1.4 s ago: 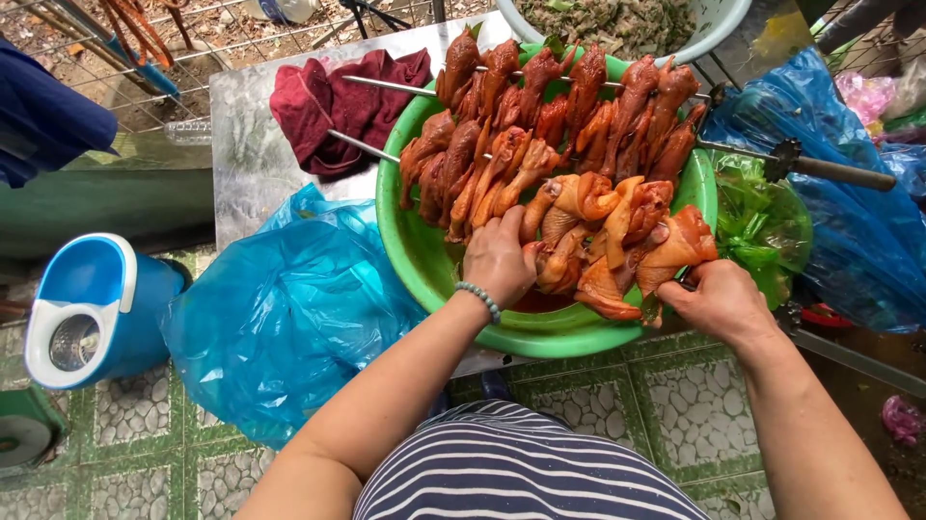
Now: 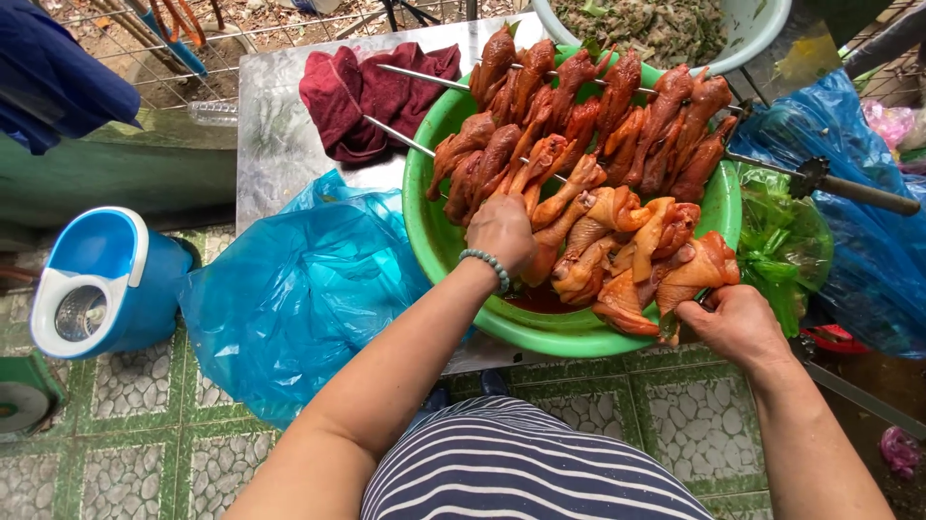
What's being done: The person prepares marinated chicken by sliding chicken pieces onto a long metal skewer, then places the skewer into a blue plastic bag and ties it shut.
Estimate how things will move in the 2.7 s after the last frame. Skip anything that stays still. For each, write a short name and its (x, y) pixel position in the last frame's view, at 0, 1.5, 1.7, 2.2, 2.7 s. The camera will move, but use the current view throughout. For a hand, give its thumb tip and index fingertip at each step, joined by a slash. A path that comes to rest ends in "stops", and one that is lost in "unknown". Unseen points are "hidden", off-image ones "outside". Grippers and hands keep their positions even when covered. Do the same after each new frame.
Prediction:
left hand: (520, 226)/(517, 215) (500, 223)/(499, 190) (508, 223)/(506, 188) (524, 193)/(525, 195) (513, 211)/(516, 186)

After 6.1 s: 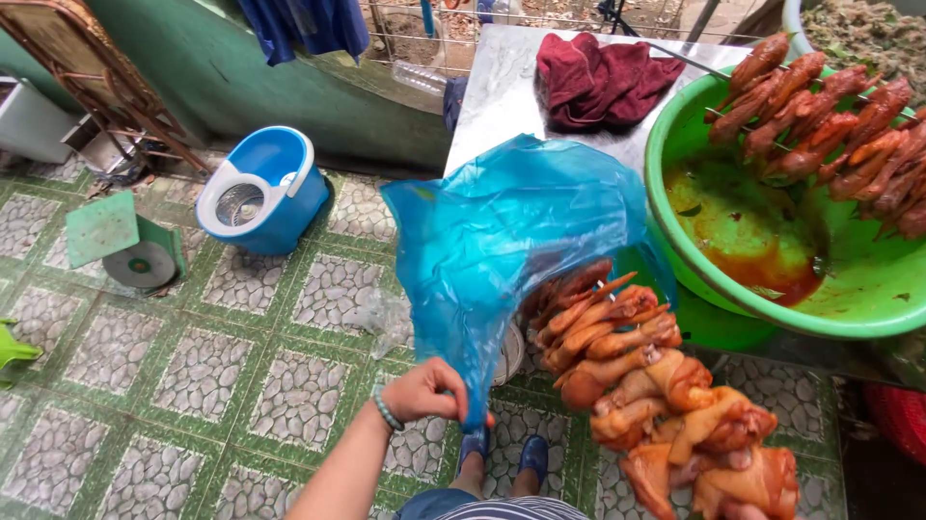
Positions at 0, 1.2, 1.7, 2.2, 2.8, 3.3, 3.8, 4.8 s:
metal skewer of chicken legs and wings: (644, 376) (594, 352) (584, 359) (568, 339) (534, 246) (522, 230) (543, 237) (543, 237)
metal skewer of small red marinated birds: (846, 137) (846, 137) (846, 137) (846, 137) (846, 137) (846, 137) (846, 137) (817, 153)
blue plastic bag: (506, 238) (522, 244) (516, 251) (520, 254) (505, 220) (511, 217) (518, 210) (521, 192)
left hand: (457, 412)/(462, 419) (540, 268)/(502, 211) (528, 247)/(533, 233) (539, 275)/(547, 266) (526, 261)/(491, 208) (536, 323)/(538, 312) (518, 329)/(509, 300) (702, 235)/(699, 237)
right hand: (773, 495)/(772, 500) (660, 455)/(656, 463) (657, 463)/(654, 477) (645, 446)/(640, 457) (573, 295)/(575, 311) (568, 276)/(573, 291) (593, 292)/(611, 291) (918, 207)/outside

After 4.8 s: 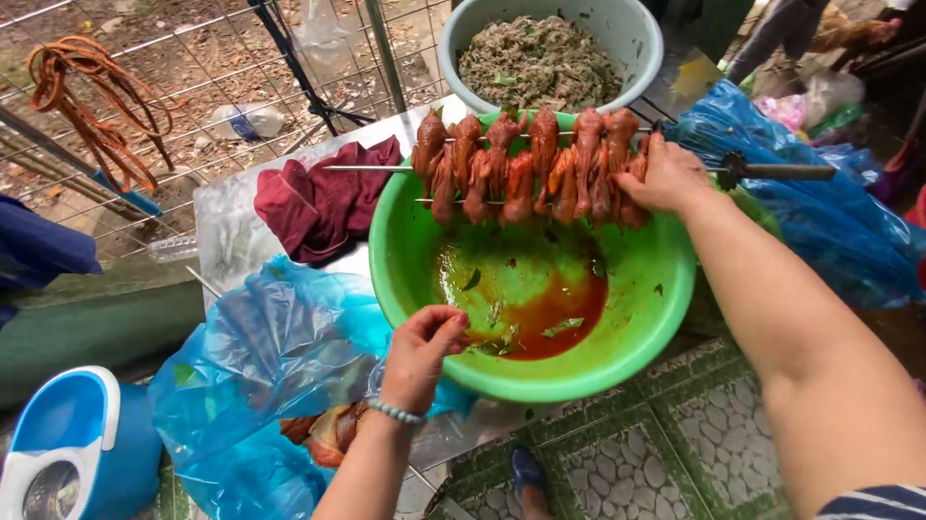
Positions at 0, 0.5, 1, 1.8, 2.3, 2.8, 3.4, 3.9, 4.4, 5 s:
metal skewer of small red marinated birds: (532, 166) (543, 162) (542, 182) hidden hidden (519, 468) (381, 463) (318, 430) (326, 386) (291, 402)
blue plastic bag: (275, 376) (275, 376) (275, 376) (338, 329) (333, 325) (222, 419) (241, 440) (233, 447) (234, 409) (264, 387)
left hand: (461, 322)/(465, 318) (480, 311)/(480, 311) (438, 312)/(440, 309) (367, 415)/(314, 430) (400, 416)/(367, 411) outside/(234, 500) outside outside outside/(340, 518) outside/(379, 499)
right hand: (623, 175)/(661, 131) (632, 206)/(660, 150) (639, 225)/(642, 184) unknown

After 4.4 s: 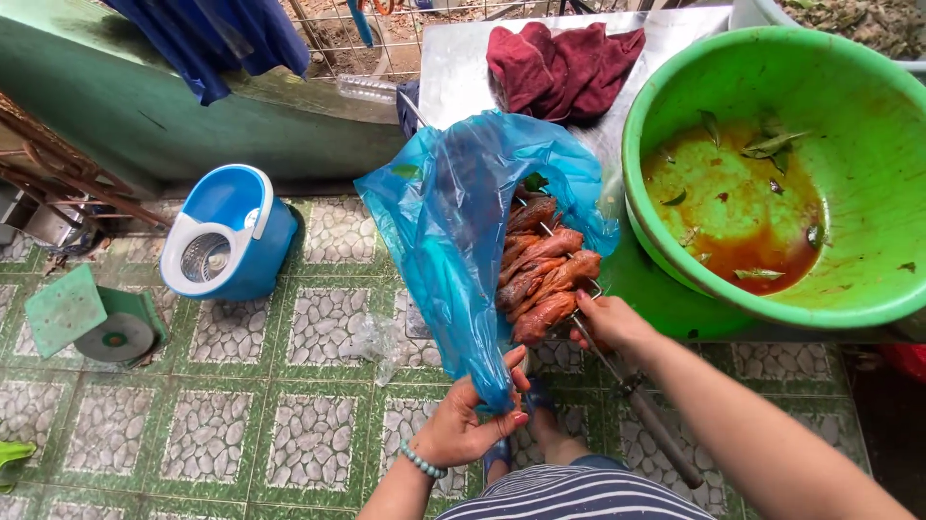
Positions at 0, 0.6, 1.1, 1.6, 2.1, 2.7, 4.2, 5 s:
blue plastic bag: (470, 224) (462, 224) (482, 231) (479, 233) (500, 232) (484, 227) (491, 248) (481, 232)
left hand: (522, 422)/(523, 358) (530, 401)/(531, 363) (543, 304)/(556, 326) (590, 382)/(576, 380) (584, 360)/(578, 334) (517, 357)/(512, 355) (546, 343)/(544, 332) (548, 332)/(556, 334)
right hand: (588, 282)/(577, 315) (587, 199)/(585, 204) (634, 350)/(617, 350) (627, 363)/(618, 347) (608, 356)/(589, 338) (605, 311)/(598, 301) (634, 330)/(624, 319) (653, 387)/(625, 401)

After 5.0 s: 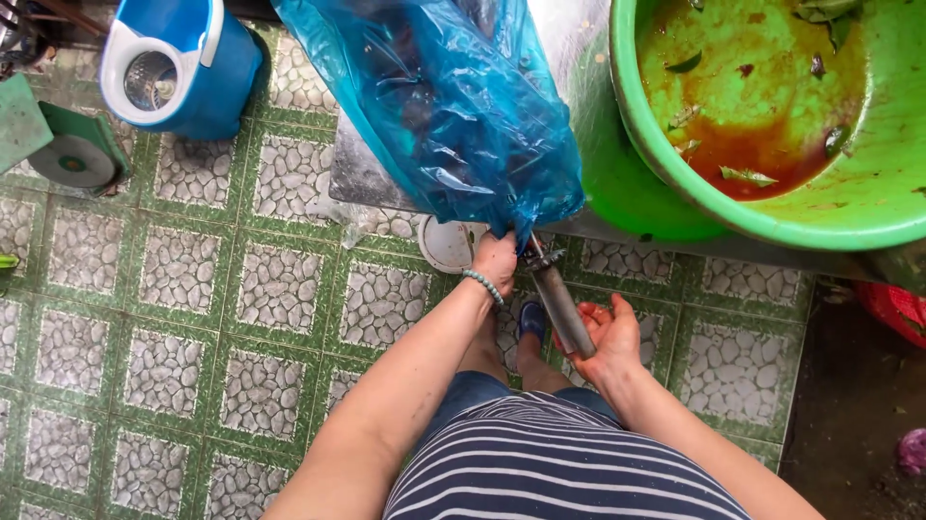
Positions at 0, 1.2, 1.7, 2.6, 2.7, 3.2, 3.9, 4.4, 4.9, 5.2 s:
blue plastic bag: (449, 101) (451, 105) (455, 108) (456, 112) (451, 112) (444, 98) (456, 109) (463, 116) (451, 127) (452, 127)
left hand: (518, 227)/(527, 230) (485, 239)/(490, 239) (515, 242)/(519, 234) (544, 257)/(543, 255) (536, 260)/(534, 259) (529, 168)/(535, 141) (564, 280)/(598, 237) (550, 303)/(561, 275) (514, 298)/(533, 283) (529, 294)/(539, 273)
right hand: (614, 294)/(583, 306) (514, 227)/(518, 220) (521, 239)/(523, 235) (554, 243)/(555, 249) (556, 246)/(559, 251) (565, 208)/(572, 223) (609, 280)/(601, 265) (599, 323)/(577, 295) (585, 327)/(547, 303) (576, 321)/(558, 298)

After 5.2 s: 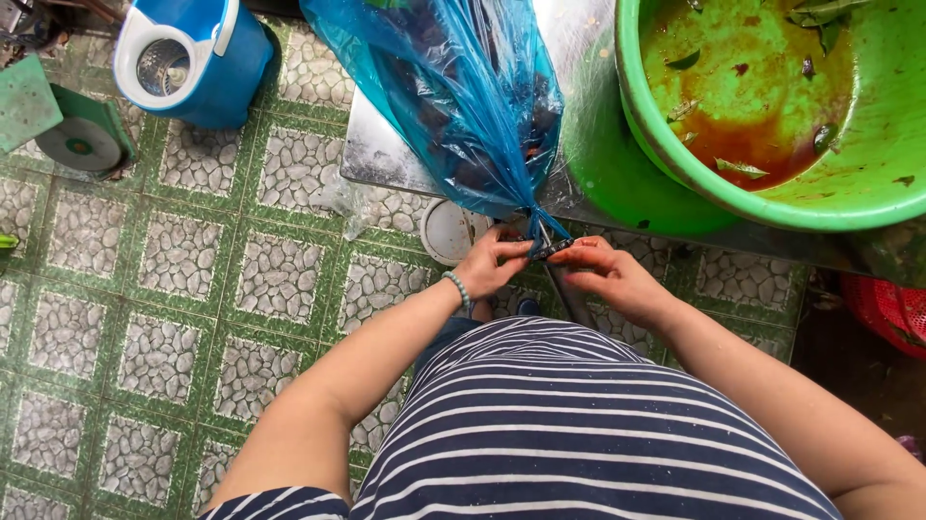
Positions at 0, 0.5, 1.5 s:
blue plastic bag: (456, 94) (449, 71) (443, 61)
left hand: (522, 268)/(534, 247) (535, 247)/(529, 246) (499, 235)/(492, 234)
right hand: (568, 285)/(552, 264) (566, 254)/(557, 251) (587, 252)/(575, 267)

